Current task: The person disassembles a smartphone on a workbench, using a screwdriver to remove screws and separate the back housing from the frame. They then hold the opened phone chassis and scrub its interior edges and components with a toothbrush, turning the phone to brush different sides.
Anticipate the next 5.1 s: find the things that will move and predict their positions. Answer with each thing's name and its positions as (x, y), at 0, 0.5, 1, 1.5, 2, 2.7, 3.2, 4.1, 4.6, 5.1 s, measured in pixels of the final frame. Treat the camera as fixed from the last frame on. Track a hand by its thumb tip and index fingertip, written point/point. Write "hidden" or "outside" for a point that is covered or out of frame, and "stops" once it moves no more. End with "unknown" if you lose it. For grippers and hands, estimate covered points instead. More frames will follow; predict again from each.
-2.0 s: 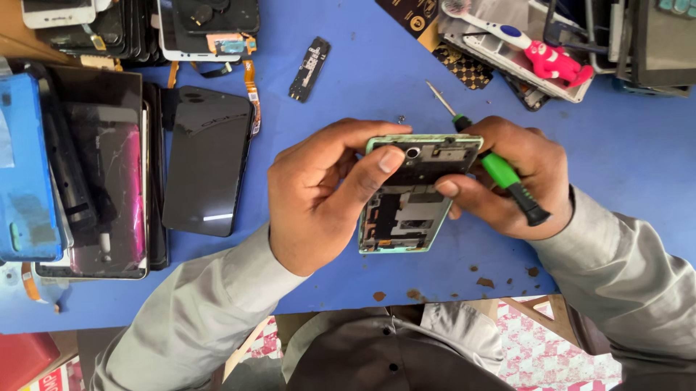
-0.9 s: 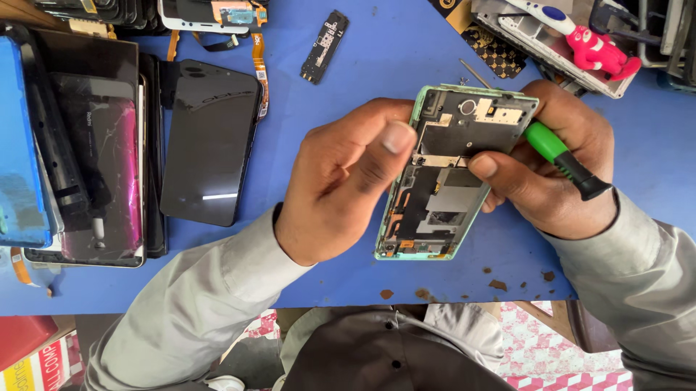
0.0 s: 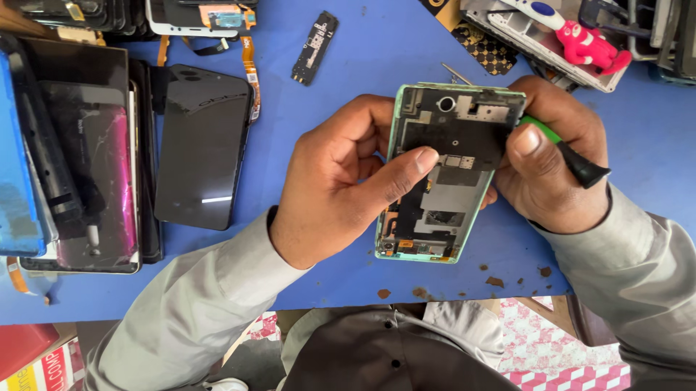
opened phone chassis with mint-green rim: (445, 174) (434, 180) (422, 190) (418, 194) (416, 201) (414, 192) (419, 193) (397, 171) stops
green and black screwdriver: (542, 131) (522, 139) (504, 149) (498, 153) (496, 151) (485, 149) (497, 151) (516, 177) (519, 180) (517, 184)
left hand: (424, 163)/(420, 136) (424, 159)/(415, 137) (431, 170)/(416, 149) (428, 168)/(410, 151) (423, 171)/(414, 120) (424, 163)/(407, 118) (428, 163)/(402, 123) (393, 127)/(378, 100) (393, 126)/(376, 106) (393, 124)/(376, 107)
right hand: (532, 137)/(494, 134) (479, 148)/(476, 140) (463, 168)/(463, 148) (449, 173)/(453, 158) (449, 169)/(452, 166) (443, 174)/(441, 155) (451, 180)/(453, 164) (545, 189)/(491, 154) (549, 184)/(495, 153) (542, 195)/(490, 152)

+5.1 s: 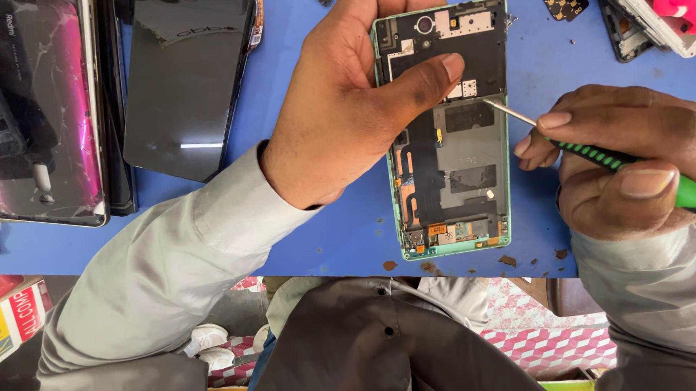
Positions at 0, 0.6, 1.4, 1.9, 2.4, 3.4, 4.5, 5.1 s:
opened phone chassis with mint-green rim: (448, 130) (442, 121) (436, 103) (474, 149) (471, 134) (425, 111) (395, 192) (378, 175)
green and black screwdriver: (609, 162) (576, 190) (640, 168) (583, 126) (568, 128) outside (679, 92) (604, 30)
left hand: (455, 64)/(436, 36) (459, 84)/(435, 20) (469, 68)/(422, 3) (506, 145)/(483, 63) (505, 129)/(501, 47) (490, 63)/(432, 22) (455, 178)/(451, 128) (455, 170)/(447, 122)
right hand: (656, 181)/(570, 116) (564, 137)/(561, 116) (582, 116)/(622, 66) (529, 147)/(540, 93) (503, 134)/(530, 93) outside (641, 77)/(647, 53) (616, 37)/(570, 44)

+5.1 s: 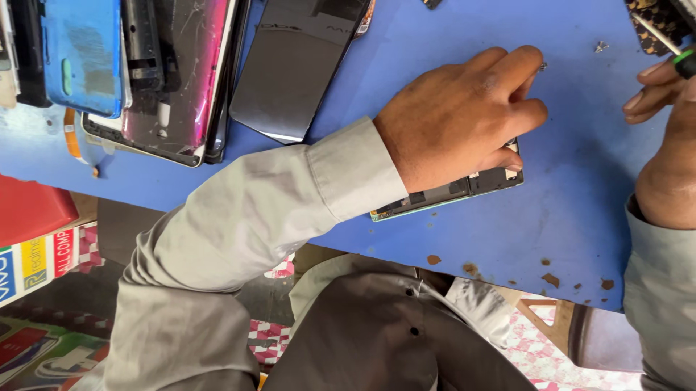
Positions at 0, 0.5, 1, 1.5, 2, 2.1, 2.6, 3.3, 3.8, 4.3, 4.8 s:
opened phone chassis with mint-green rim: (451, 190) (451, 190) (451, 190) (437, 181) (466, 173) (468, 169) (469, 168) (469, 168) (469, 168) (469, 168) (470, 161)
green and black screwdriver: (685, 63) outside outside (539, 159) (593, 143) (597, 141) (686, 123) outside (674, 164) (673, 146) (514, 196)
narrow black speaker module: (432, 3) (432, 3) (439, 10) (446, 18) (449, 23) (456, 19) (506, 20) hidden hidden hidden outside
right hand: outside/(647, 74) outside outside/(684, 81) (496, 227)/(494, 159) (518, 216)/(543, 143) (518, 210)/(548, 136) (619, 115)/(629, 110) (637, 107)/(636, 101) (637, 113)/(638, 102) (619, 117)/(622, 111) (492, 251)/(485, 192)

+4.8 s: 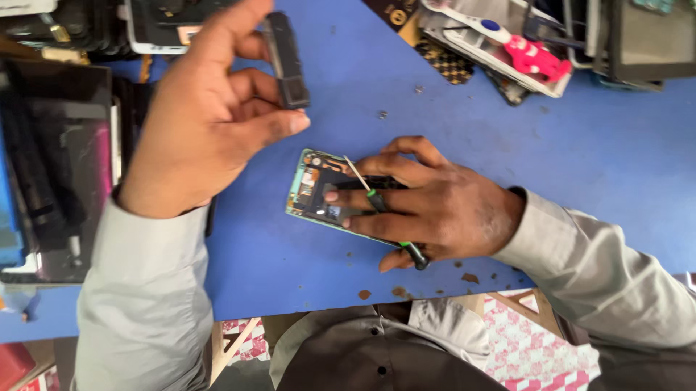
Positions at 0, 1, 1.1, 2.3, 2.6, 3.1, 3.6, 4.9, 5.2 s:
opened phone chassis with mint-green rim: (350, 197) (369, 187) (369, 187) (369, 187) (369, 187) (369, 187) (369, 187) (371, 193) (362, 155)
green and black screwdriver: (387, 215) (454, 147) (478, 125) (478, 52) (420, 57) (409, 57) stops
narrow black speaker module: (286, 60) (258, 91) (262, 91) hidden hidden hidden (225, 109) stops
toothbrush with pink figure handle: (509, 40) (509, 40) (509, 40) (509, 40) (509, 40) (509, 40) (477, 54) (461, 104) (482, 107)
left hand: (301, 124)/(278, 5) (285, 129)/(264, 44) (289, 128)/(264, 48) (280, 96)/(262, 98) (280, 99)/(261, 104) (289, 106)/(269, 114) (323, 164)/(305, 123) (308, 220)/(333, 162) (306, 205)/(319, 124)
right hand: (382, 267)/(353, 221) (432, 178)/(416, 133) (482, 161)/(442, 97) (442, 92)/(457, 69) (457, 81)/(439, 47) (437, 94)/(424, 71) (500, 81)/(493, 48) (463, 103)/(461, 94) (465, 87)/(464, 87)

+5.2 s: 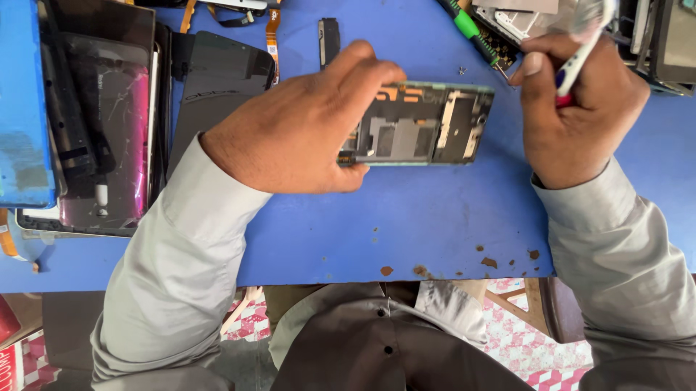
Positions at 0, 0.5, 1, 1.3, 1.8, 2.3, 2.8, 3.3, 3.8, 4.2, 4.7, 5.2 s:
opened phone chassis with mint-green rim: (413, 124) (441, 76) (415, 153) (419, 169) (394, 99) (389, 83) (352, 24) (340, 19) stops
toothbrush with pink figure handle: (567, 74) (600, 70) (554, 114) (549, 124) (470, 78) (458, 130) (503, 63) (477, 103) (456, 81) (477, 51) (450, 101) (454, 53)
left hand: (358, 167)/(393, 80) (396, 145)/(408, 24) (444, 148)/(436, 117) (454, 160)/(455, 131) (408, 64)/(378, 82) (399, 43)/(366, 74) outside outside outside outside outside outside
right hand: (537, 59)/(532, 60) (504, 88)/(521, 41) (470, 139)/(473, 84) (470, 151)/(472, 95) (483, 107)/(475, 71) (462, 132)/(429, 113) (482, 104)/(457, 79) (461, 123)/(437, 108) (459, 117)/(444, 103) (479, 99)/(470, 78) (445, 120)/(453, 125) (456, 103)/(476, 112)

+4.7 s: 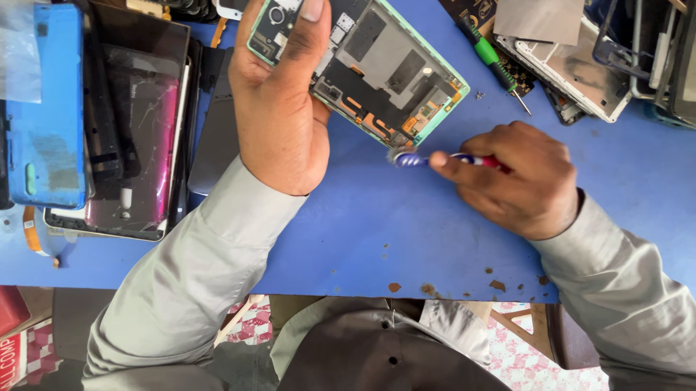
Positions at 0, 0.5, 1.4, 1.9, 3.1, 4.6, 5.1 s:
toothbrush with pink figure handle: (463, 160) (466, 120) (451, 136) (468, 151) (500, 112) (469, 151) (519, 103)
left hand: (309, 7)/(316, 12) (312, 11)/(317, 12) (316, 21)/(313, 14) (318, 15)/(320, 3) (316, 19)/(317, 20) stops
right hand: (457, 153)/(464, 159) (469, 138)/(488, 148) (476, 149)/(452, 131) (459, 147)/(459, 147) (498, 124)/(493, 110) (466, 152)/(451, 145) (502, 113)/(499, 97)

